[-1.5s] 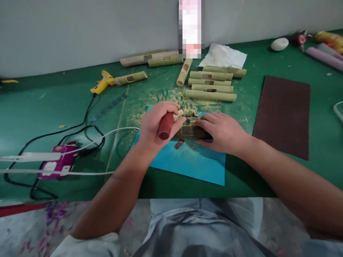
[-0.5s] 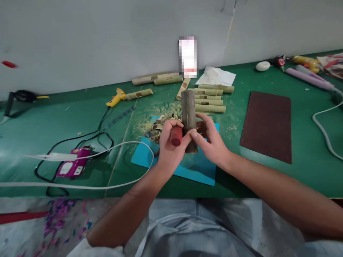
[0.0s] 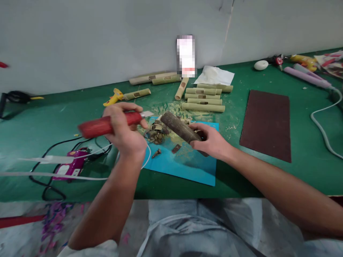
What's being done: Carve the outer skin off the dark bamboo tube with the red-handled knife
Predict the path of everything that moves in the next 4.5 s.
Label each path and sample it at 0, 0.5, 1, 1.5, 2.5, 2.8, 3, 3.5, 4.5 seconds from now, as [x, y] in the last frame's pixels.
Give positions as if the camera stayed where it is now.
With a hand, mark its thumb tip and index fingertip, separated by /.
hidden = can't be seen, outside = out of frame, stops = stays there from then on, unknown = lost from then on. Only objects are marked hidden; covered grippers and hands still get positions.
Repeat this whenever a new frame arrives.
red-handled carving knife: [115, 124] [152, 125] [161, 130] [159, 128] [166, 124] [165, 124] [164, 124] [162, 125] [160, 128]
dark bamboo tube: [184, 132] [180, 136] [179, 142] [179, 142] [177, 139] stops
left hand: [78, 109]/[99, 115] [141, 129]/[131, 121] [146, 134]/[146, 134] [145, 132]/[144, 133] [150, 122]/[149, 131] [148, 123]/[148, 131] stops
right hand: [158, 149]/[150, 136] [160, 151]/[152, 139] [161, 154]/[152, 144] [160, 154]/[152, 143] [155, 151]/[158, 144] stops

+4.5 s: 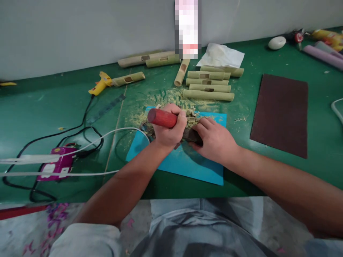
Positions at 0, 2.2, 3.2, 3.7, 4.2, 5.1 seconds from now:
red-handled carving knife: [166, 120] hidden [162, 125] [165, 123] [157, 118] [149, 112]

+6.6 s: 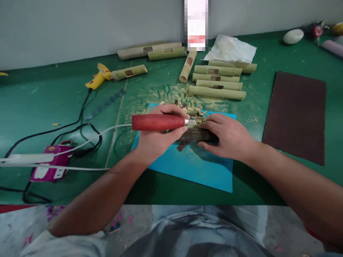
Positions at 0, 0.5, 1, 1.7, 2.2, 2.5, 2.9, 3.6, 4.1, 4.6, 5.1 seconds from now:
red-handled carving knife: [163, 123] [163, 117] [176, 114] [180, 114] [180, 113] [180, 114] [180, 115] [166, 117] [159, 126] [160, 142] [157, 138]
dark bamboo tube: [188, 136] [189, 141] [190, 142] stops
left hand: [154, 131]/[149, 120] [153, 133]/[151, 115] [158, 135]/[150, 104] [160, 135]/[154, 111] [161, 133]/[157, 110] [161, 134]/[156, 111] [161, 134]/[157, 112] [158, 129]/[149, 125] [157, 137]/[157, 121] [154, 138]/[157, 141] [155, 139]/[155, 142]

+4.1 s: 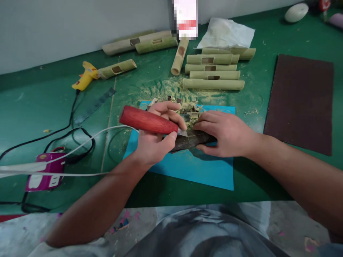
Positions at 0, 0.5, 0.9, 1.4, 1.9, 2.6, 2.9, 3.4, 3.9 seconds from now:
red-handled carving knife: [153, 123] [156, 140] [152, 136] [152, 138] [152, 137] [150, 135] [152, 137] [150, 140] [156, 136]
dark bamboo tube: [187, 141] [187, 140] [187, 140] [186, 140] [186, 140] [186, 140] [187, 139] [187, 131] [187, 131]
left hand: [151, 135]/[149, 117] [149, 136]/[152, 139] [150, 137]/[150, 141] [153, 139]/[154, 141] [155, 136]/[150, 141] [151, 134]/[146, 141] [152, 134]/[147, 141] [147, 133]/[148, 131] [153, 129]/[150, 133]
right hand: [164, 150]/[163, 139] [165, 150]/[164, 138] [165, 150]/[163, 139] [164, 150]/[163, 140] [164, 150]/[163, 140] [164, 149]/[163, 139] [164, 149]/[163, 139] [163, 143]/[164, 132] [162, 143]/[164, 134]

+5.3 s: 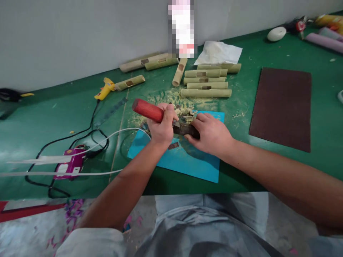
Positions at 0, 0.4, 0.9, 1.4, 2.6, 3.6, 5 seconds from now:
red-handled carving knife: [153, 114] [154, 108] [161, 107] [160, 116] [164, 123] [161, 117] [159, 120]
left hand: [136, 107]/[139, 124] [149, 103]/[140, 115] [146, 117]/[139, 118] [149, 117]/[141, 120] [145, 130]/[146, 127] [145, 112]/[141, 126] [149, 113]/[147, 123]

